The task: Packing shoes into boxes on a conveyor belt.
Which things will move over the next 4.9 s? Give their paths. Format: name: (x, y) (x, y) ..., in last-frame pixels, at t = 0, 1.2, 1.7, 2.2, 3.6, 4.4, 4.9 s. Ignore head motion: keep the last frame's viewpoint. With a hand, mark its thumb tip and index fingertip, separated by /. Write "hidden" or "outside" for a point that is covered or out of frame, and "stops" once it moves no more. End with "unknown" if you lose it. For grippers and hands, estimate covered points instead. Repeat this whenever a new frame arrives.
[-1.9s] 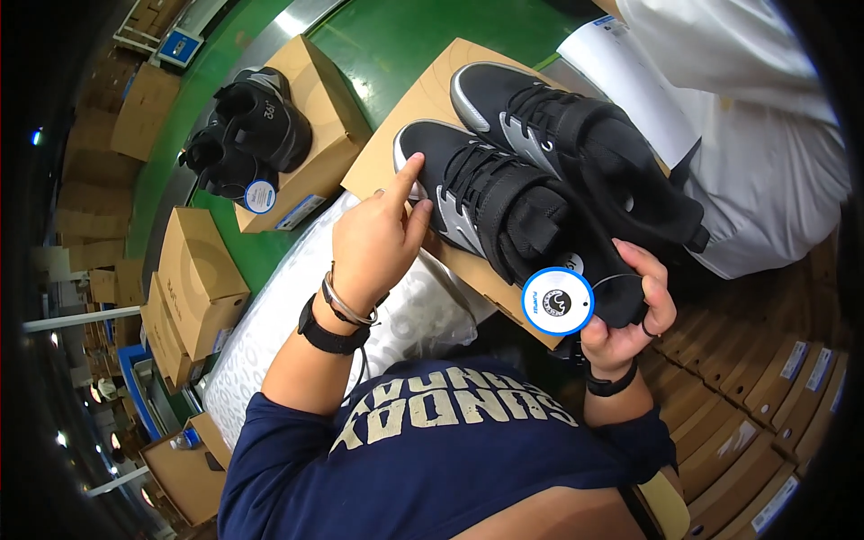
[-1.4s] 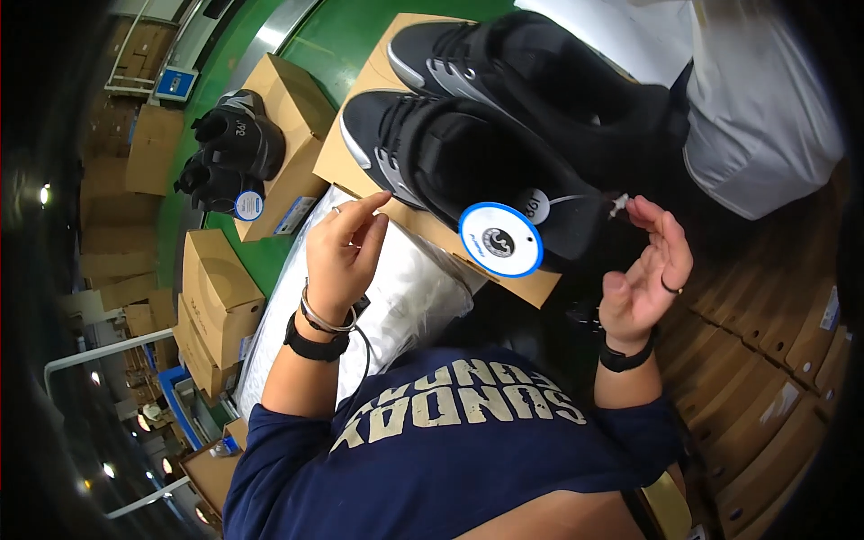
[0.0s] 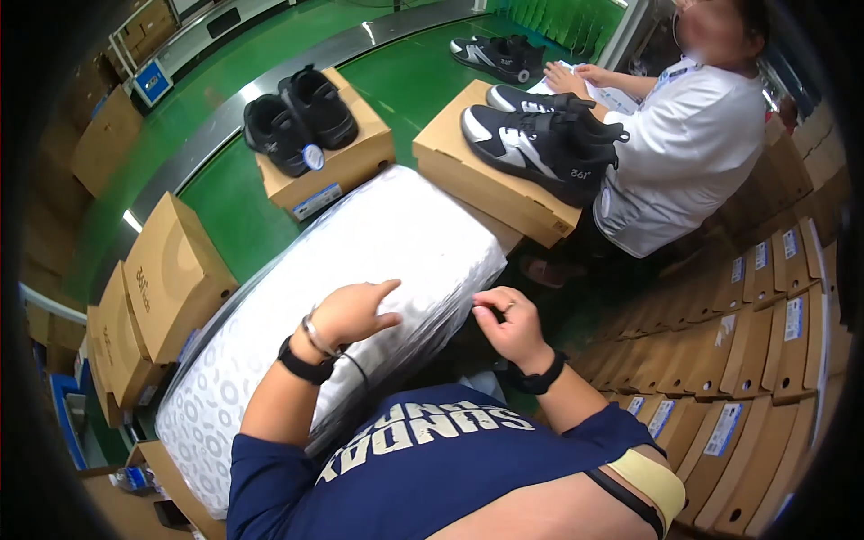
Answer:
black and silver sneaker: (277, 132) (236, 174) (265, 346) (279, 346) hidden hidden hidden
black and silver sneaker: (320, 108) (320, 108) (320, 108) (320, 108) (274, 213) (389, 231) (369, 253)
patterned wrapping paper sheet: (337, 290) (337, 290) (337, 290) (261, 386) (293, 311) (271, 346) (271, 346)
left hand: (395, 317)/(396, 282) (250, 349)/(201, 302) (207, 410)/(205, 398) (224, 458)/(207, 465) (337, 324)/(344, 274) (148, 366)/(140, 360) (122, 381)/(114, 387)
right hand: (480, 308)/(479, 300) (227, 155)/(227, 134) (215, 295)/(223, 286) (231, 304)/(236, 290) (277, 254)/(281, 231) (443, 249)/(441, 233) (407, 281)/(396, 264)

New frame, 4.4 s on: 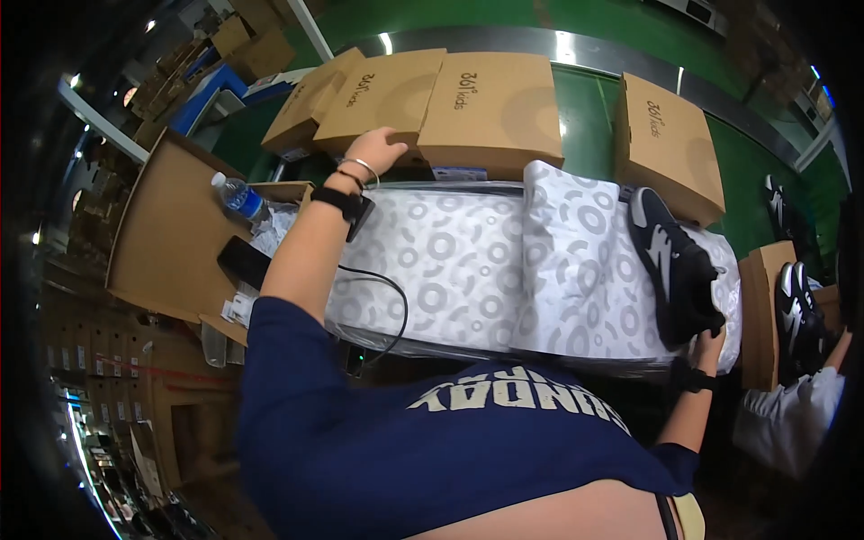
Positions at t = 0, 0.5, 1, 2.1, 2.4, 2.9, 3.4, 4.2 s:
black and silver sneaker: (672, 267) (665, 269) (659, 264) (630, 290) (630, 290) hidden hidden hidden
brown cardboard shoebox: (668, 148) (668, 148) (668, 148) (668, 148) (668, 148) (668, 148) (653, 139) (596, 134)
patterned wrapping paper sheet: (581, 263) (581, 263) (581, 263) (545, 254) (551, 249) (658, 261) (610, 263) (619, 261)
left hand: (405, 146)/(392, 133) (320, 130)/(300, 126) (396, 117)/(403, 92) (565, 284)/(587, 242) (566, 279)/(591, 239) (616, 217)/(608, 173) (552, 227)/(559, 176) (580, 251)/(558, 202)
right hand: (704, 318)/(708, 307) (688, 318)/(688, 301) (662, 334)/(685, 303) (711, 311)/(711, 307) (714, 300)/(711, 298) (669, 372)/(679, 361) (654, 177)/(655, 159) (715, 172)/(698, 161)

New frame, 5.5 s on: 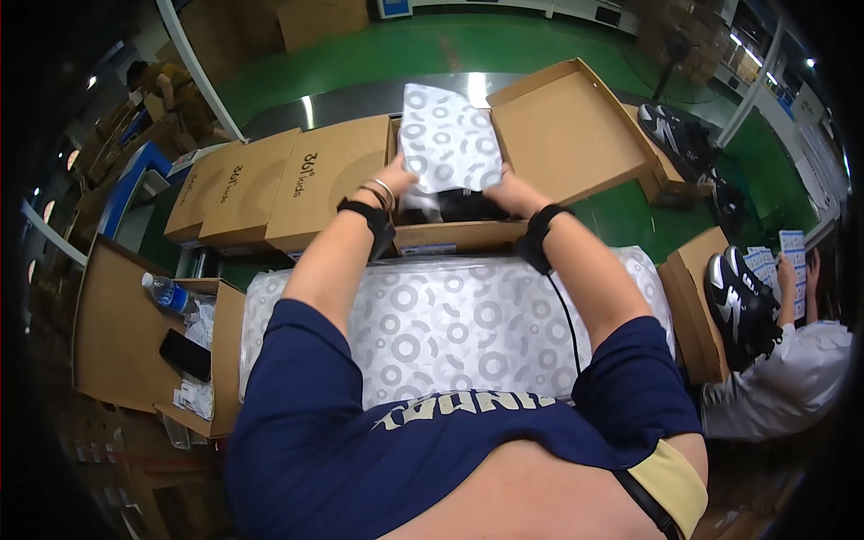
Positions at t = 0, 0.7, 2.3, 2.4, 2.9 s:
brown cardboard shoebox: (459, 202) (440, 182) (428, 187) (428, 187) (445, 175)
patterned wrapping paper sheet: (448, 146) (421, 171) (421, 171) (421, 171) hidden
small white desiccant packet: hidden hidden (198, 224) (314, 174) hidden
left hand: (423, 168)/(416, 142) (218, 310)/(211, 315) (193, 225)/(195, 227) (303, 194)/(297, 183) (376, 202)/(375, 192)
right hand: (484, 184)/(490, 172) (475, 235)/(471, 214) (501, 276)/(506, 269) (528, 260)/(542, 254) (511, 215)/(516, 186)

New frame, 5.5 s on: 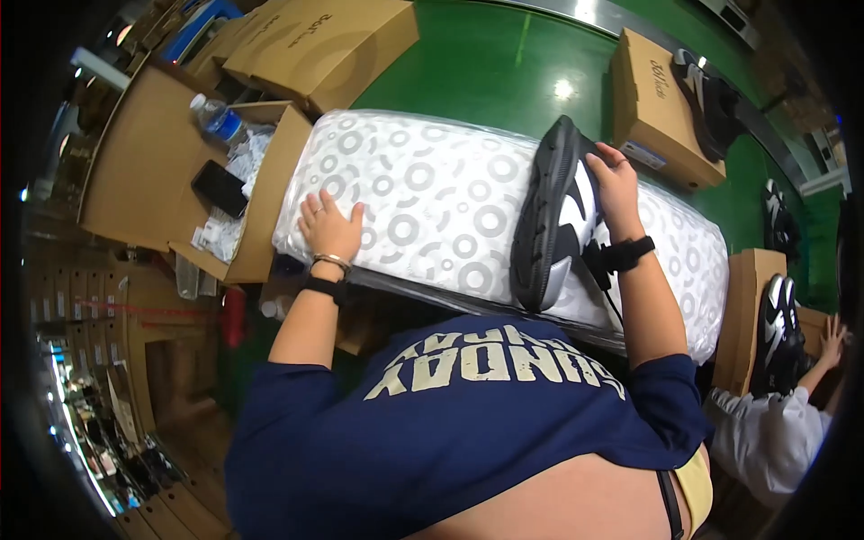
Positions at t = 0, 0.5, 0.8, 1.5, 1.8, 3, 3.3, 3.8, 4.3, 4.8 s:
black and silver sneaker: (556, 213) (560, 211) (557, 212) (548, 243) (548, 243) hidden hidden hidden hidden hidden
black and silver sneaker: (706, 101) (706, 101) (706, 101) (706, 101) (706, 101) (706, 101) (706, 101) (699, 95) (703, 219) (634, 256)
patterned wrapping paper sheet: (466, 209) (448, 207) (440, 203) (450, 153) (497, 144) (585, 163) (585, 231) (577, 223) (559, 210) (557, 210)
patterned wrapping paper sheet: hidden hidden hidden hidden hidden (383, 172) (484, 162) stops
left hand: (358, 207)/(320, 191) (349, 182)/(335, 166) (313, 208)/(309, 212) (475, 174)/(474, 173) (502, 212)/(499, 199) (286, 143)/(287, 147) (531, 115)/(535, 90) (616, 276)/(649, 237) (627, 266)/(656, 227) (574, 241)/(603, 203)
right hand: (589, 154)/(593, 146) (607, 151)/(624, 132) (599, 179)/(607, 159) (485, 87)/(494, 107) (529, 115)/(528, 122) (683, 121)/(668, 130) (673, 230)/(673, 243) (690, 105)/(704, 101) (720, 253)/(734, 215) (687, 304)/(695, 298)

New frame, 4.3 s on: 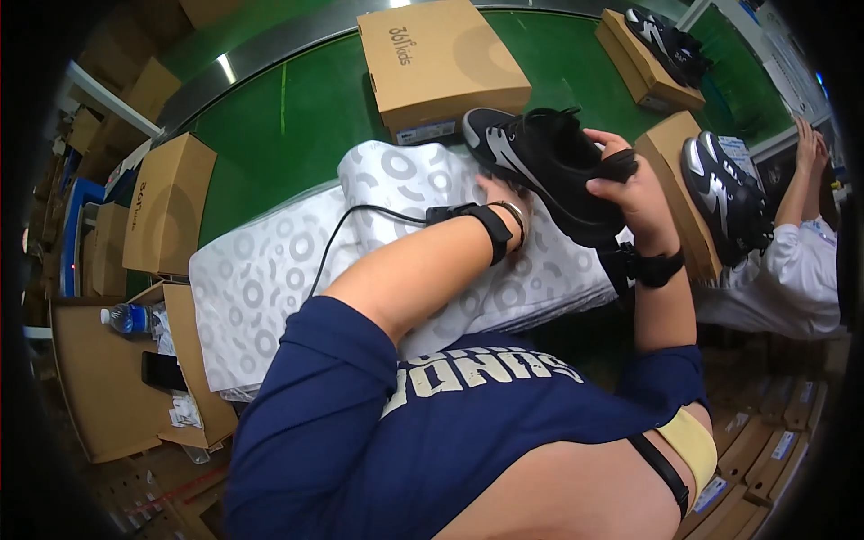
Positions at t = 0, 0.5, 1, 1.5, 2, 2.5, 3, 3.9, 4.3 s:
black and silver sneaker: (547, 169) (508, 237) (508, 237) (508, 237) (508, 237) hidden hidden hidden hidden
brown cardboard shoebox: (439, 67) (439, 67) (439, 67) (439, 67) (439, 67) (407, 65) (379, 87) stops
patterned wrapping paper sheet: (432, 223) (407, 244) (403, 235) (411, 233) (460, 208) (449, 227) (459, 228) (373, 74) (373, 79)
left hand: (516, 240)/(526, 184) (424, 280)/(429, 228) unknown
right hand: (590, 186)/(588, 132) (602, 233)/(608, 221) (618, 224)/(616, 217) (619, 218)/(620, 198) (514, 346)/(500, 351) (465, 120)/(469, 73) (534, 110)/(535, 118) (417, 134)/(408, 114) (475, 223)/(470, 180)

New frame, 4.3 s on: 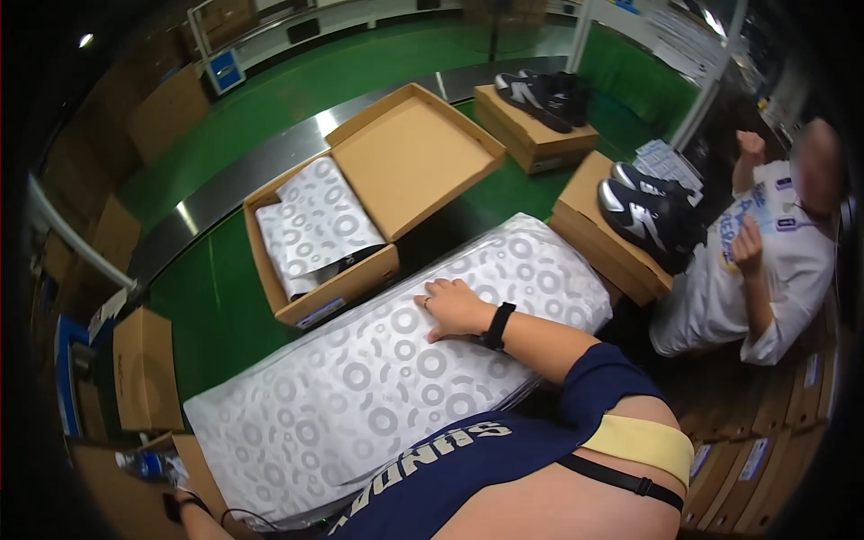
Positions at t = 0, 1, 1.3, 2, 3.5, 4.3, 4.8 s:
brown cardboard shoebox: (321, 243) (321, 243) (306, 236) (319, 230) (258, 266) stops
brown cardboard shoebox: (533, 132) (533, 132) (533, 132) (529, 135) (360, 230) stops
black and silver sneaker: (537, 101) (537, 101) (537, 101) (537, 101) (380, 384) (350, 414) hidden
patterned wrapping paper sheet: (391, 371) (391, 371) (391, 371) (391, 371) (337, 412) (311, 402) (434, 320)
left hand: (157, 451)/(149, 445) (225, 283)/(219, 273) (247, 256)/(256, 255) (291, 325)/(268, 285) (239, 477)/(225, 474) (246, 459)/(216, 445) (381, 388)/(360, 344)
right hand: (433, 337)/(420, 299) (448, 241)/(453, 222) (381, 268)/(358, 224) (531, 144)/(564, 159) (374, 304)/(382, 280) (343, 324)/(346, 287) (443, 287)/(447, 285)

